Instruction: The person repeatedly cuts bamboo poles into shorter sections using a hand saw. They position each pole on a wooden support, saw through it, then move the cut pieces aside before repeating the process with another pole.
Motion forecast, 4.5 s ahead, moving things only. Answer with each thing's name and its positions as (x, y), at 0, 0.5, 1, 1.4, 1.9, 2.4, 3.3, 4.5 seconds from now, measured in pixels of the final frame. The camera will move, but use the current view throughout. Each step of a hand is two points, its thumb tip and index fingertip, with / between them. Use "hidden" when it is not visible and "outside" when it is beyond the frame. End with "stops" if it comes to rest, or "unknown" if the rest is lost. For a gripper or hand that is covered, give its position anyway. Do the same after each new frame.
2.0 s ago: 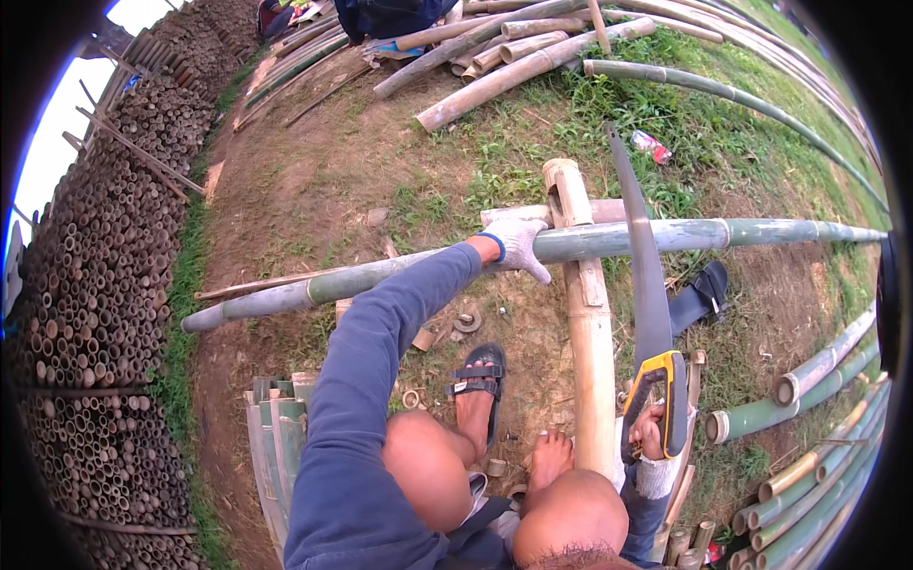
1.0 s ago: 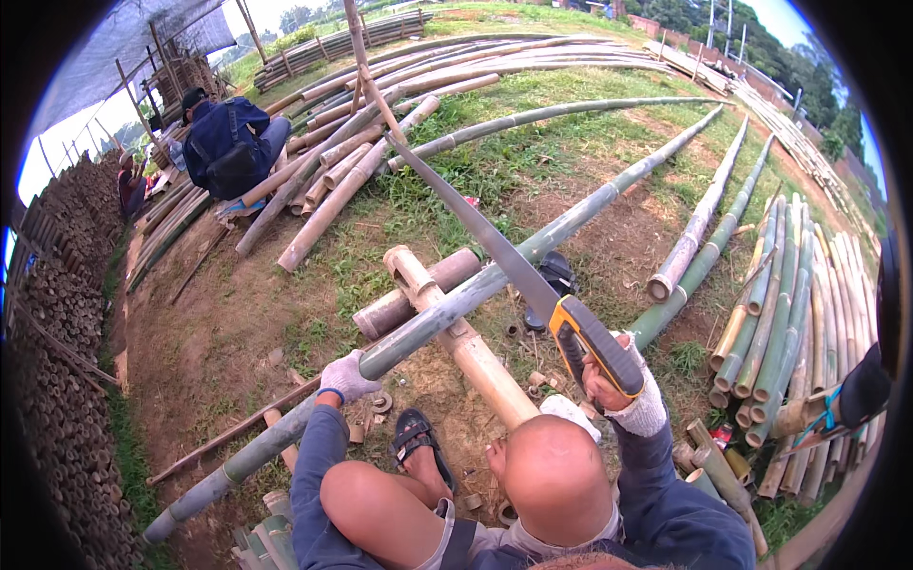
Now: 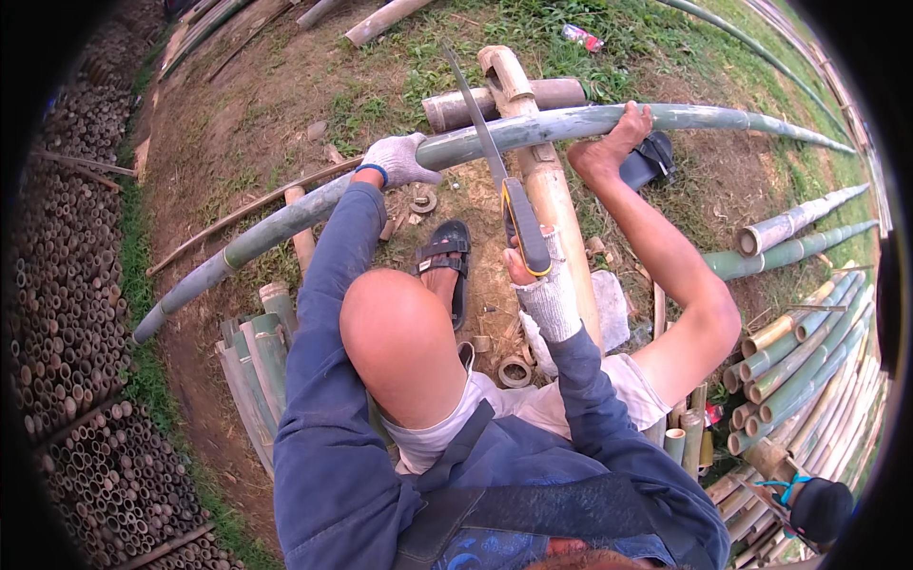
hand saw with yellow and black handle: (499, 171) (510, 197) (512, 161) (532, 215) (500, 121) (507, 142) (519, 208) (502, 159)
long green bamboo pole: (521, 133) (532, 126) (535, 122) (535, 121) (542, 119) (546, 116) (536, 99) (537, 102)
left hand: (438, 181)/(423, 149) (457, 170)/(441, 136) (474, 162)/(450, 126) (474, 161)/(449, 137) (464, 169)/(447, 129) (461, 160)/(445, 127) (454, 135)/(440, 107) (452, 139)/(440, 110)
right hand: (502, 254)/(520, 238) (512, 279)/(529, 270) (509, 235)/(527, 218) (536, 291)/(552, 266) (505, 183)/(519, 157) (510, 205)/(521, 174) (523, 282)/(535, 251) (501, 228)/(516, 196)

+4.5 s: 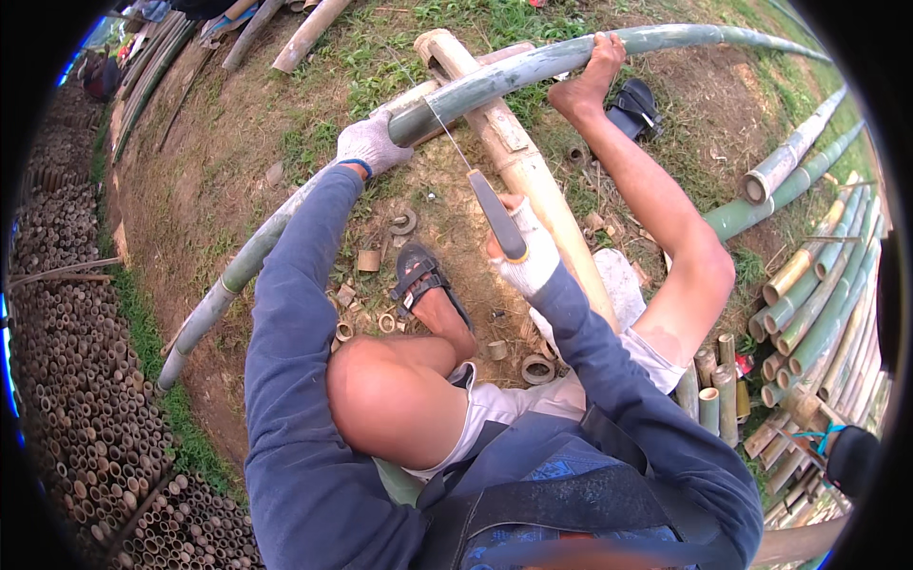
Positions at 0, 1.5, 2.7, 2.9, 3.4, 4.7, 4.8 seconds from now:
hand saw with yellow and black handle: (468, 168) (510, 228) (523, 244) (432, 105) (504, 212) (502, 210) (454, 135)
right hand: (486, 245)/(494, 205) (530, 293)/(533, 256) (550, 329)/(555, 298) (464, 166)/(461, 139) (532, 287)/(537, 255) (532, 286)/(533, 258) (489, 204)/(489, 177)

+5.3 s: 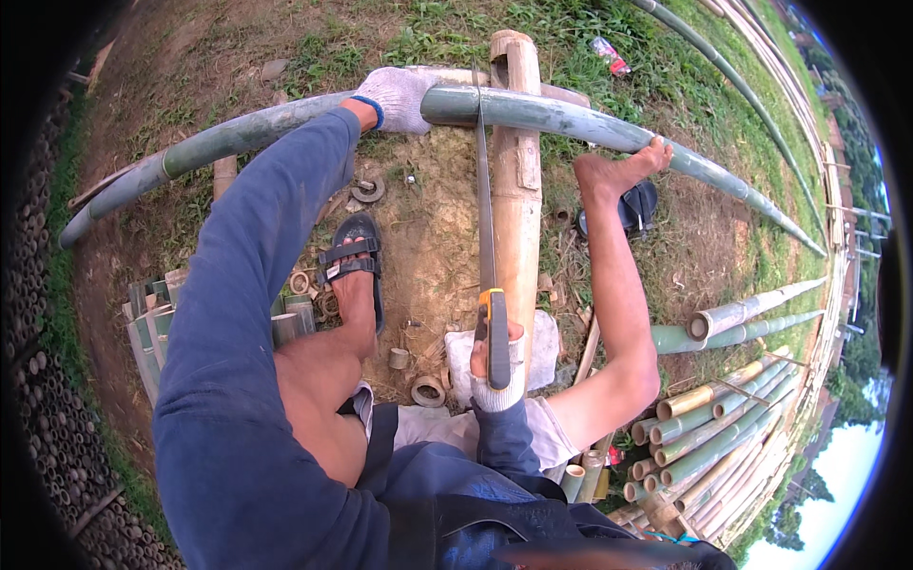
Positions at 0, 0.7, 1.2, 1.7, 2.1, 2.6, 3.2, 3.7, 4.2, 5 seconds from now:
hand saw with yellow and black handle: (486, 249) (488, 203) (488, 278) (483, 224) (485, 112) (486, 191) (488, 197) (451, 195) (452, 179) (452, 179)
long green bamboo pole: (535, 113) (564, 122) (564, 121) (566, 127) (585, 134) (584, 124) (600, 133) (422, 382) stops
cut green bamboo section: hidden hidden hidden hidden hidden hidden hidden (239, 145) (270, 236) (332, 251)
left hand: (424, 123)/(430, 97) (423, 127)/(423, 94) (422, 126)/(427, 92) (425, 128)/(429, 93) (425, 127)/(429, 88) (423, 129)/(425, 91) (424, 126)/(432, 83) (413, 155)/(416, 110) (397, 284)/(406, 238) (174, 214)/(190, 208)
right hand: (478, 334)/(491, 314) (472, 278)/(490, 250) (476, 364)/(490, 338) (469, 300)/(483, 272) (462, 177)/(485, 150) (464, 269)/(483, 240) (459, 269)/(479, 240) (398, 295)/(420, 260) (389, 267)/(428, 208) (588, 289)/(598, 264)

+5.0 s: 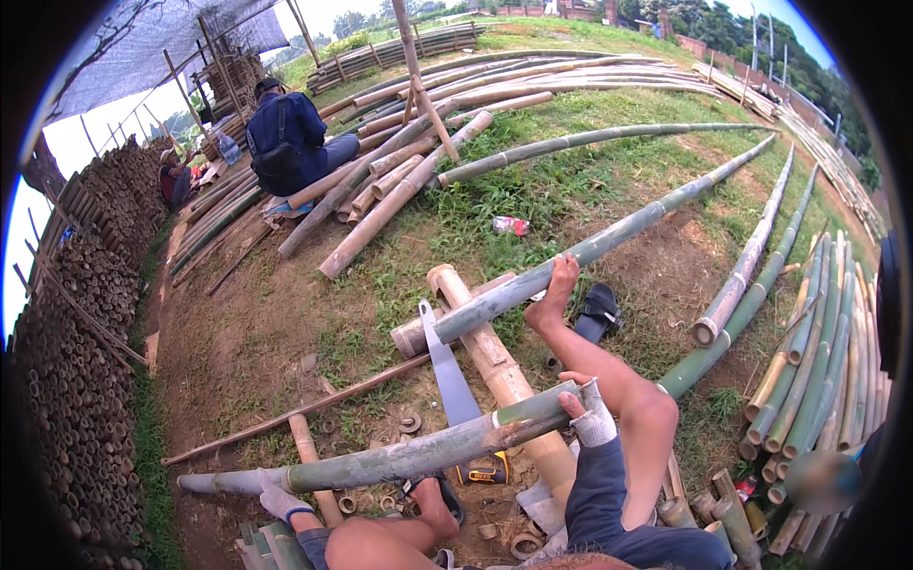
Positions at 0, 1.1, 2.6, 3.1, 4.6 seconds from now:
cut green bamboo section: (392, 462) (338, 481) outside outside outside
left hand: (272, 467)/(283, 466) (257, 495)/(265, 487) outside outside (288, 474)/(271, 453)
right hand: (557, 391)/(563, 372) (569, 297)/(554, 302) (257, 484)/(263, 483) (341, 422)/(337, 422) (494, 481)/(491, 469)

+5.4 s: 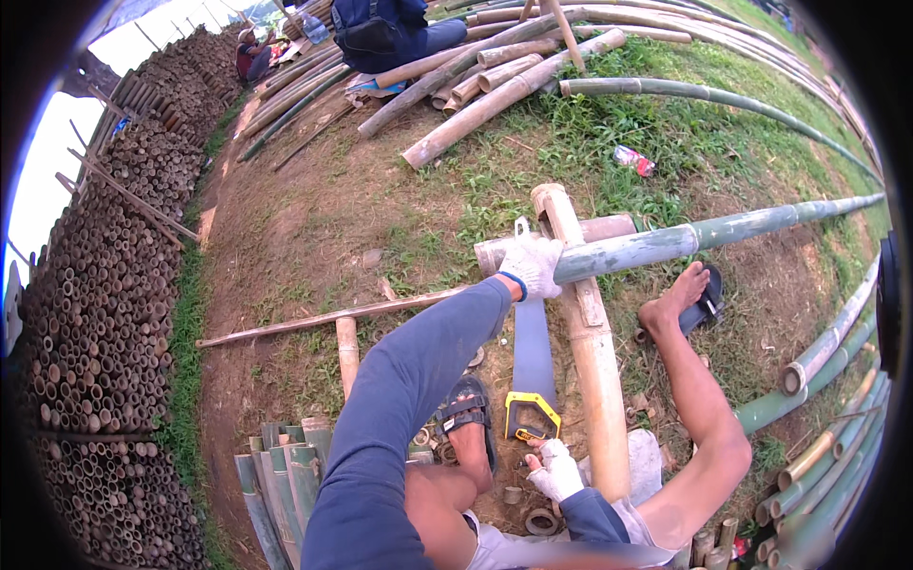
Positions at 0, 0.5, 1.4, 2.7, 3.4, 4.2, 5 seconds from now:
hand saw with yellow and black handle: (532, 356) (531, 350) (521, 395) (738, 489) (762, 459) stops
long green bamboo pole: (713, 232) (708, 232) (744, 239) (679, 237) (623, 250) (562, 261) (540, 276)
left hand: (555, 287)/(553, 254) (521, 281)/(518, 246) (479, 306)/(475, 265) (331, 343)/(327, 310) (518, 298)/(513, 255) (290, 311)/(279, 288) (393, 342)/(399, 309)
right hand: (528, 459)/(532, 443) (538, 385)/(562, 365) (518, 405)/(525, 387) (722, 503)/(717, 511) (766, 476)/(779, 473) (782, 428)/(794, 421) (777, 415)/(800, 407)

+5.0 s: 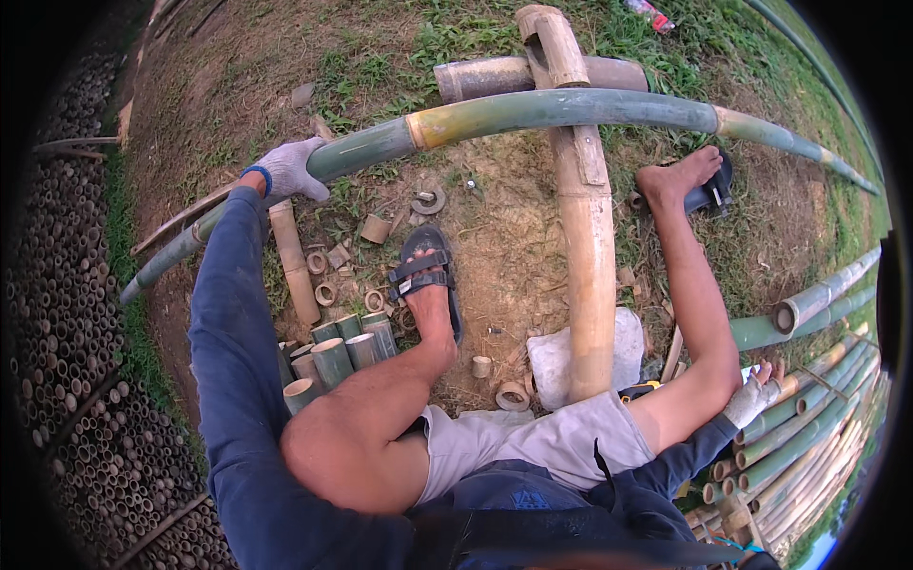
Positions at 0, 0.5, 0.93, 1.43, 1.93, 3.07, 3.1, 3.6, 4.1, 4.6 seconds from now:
long green bamboo pole: (528, 110) (475, 116) (475, 116) (475, 116) (426, 129) (487, 121) (481, 118) (480, 125) (535, 115) (537, 107)
thin tan bamboo measuring stick: (193, 212) (193, 212) (230, 187) (180, 206) (166, 255) (271, 182) (262, 182) (242, 191) (248, 185) (219, 239)
left hand: (329, 195)/(335, 152) (376, 142)/(380, 122) (368, 123)/(373, 114) (324, 108)/(330, 87) (284, 168)/(289, 141) (298, 187)/(274, 162) (299, 186)/(275, 161) (312, 202)/(285, 171) (367, 182)/(335, 150) (366, 173)/(332, 142)
right hand: (767, 350)/(788, 352) (672, 156)/(711, 146) (663, 158)/(703, 147) (657, 152)/(702, 128) (446, 130)/(399, 96) (456, 150)/(446, 94) (460, 151)/(448, 95) (480, 149)/(464, 108) (556, 147)/(543, 91) (767, 368)/(783, 362)

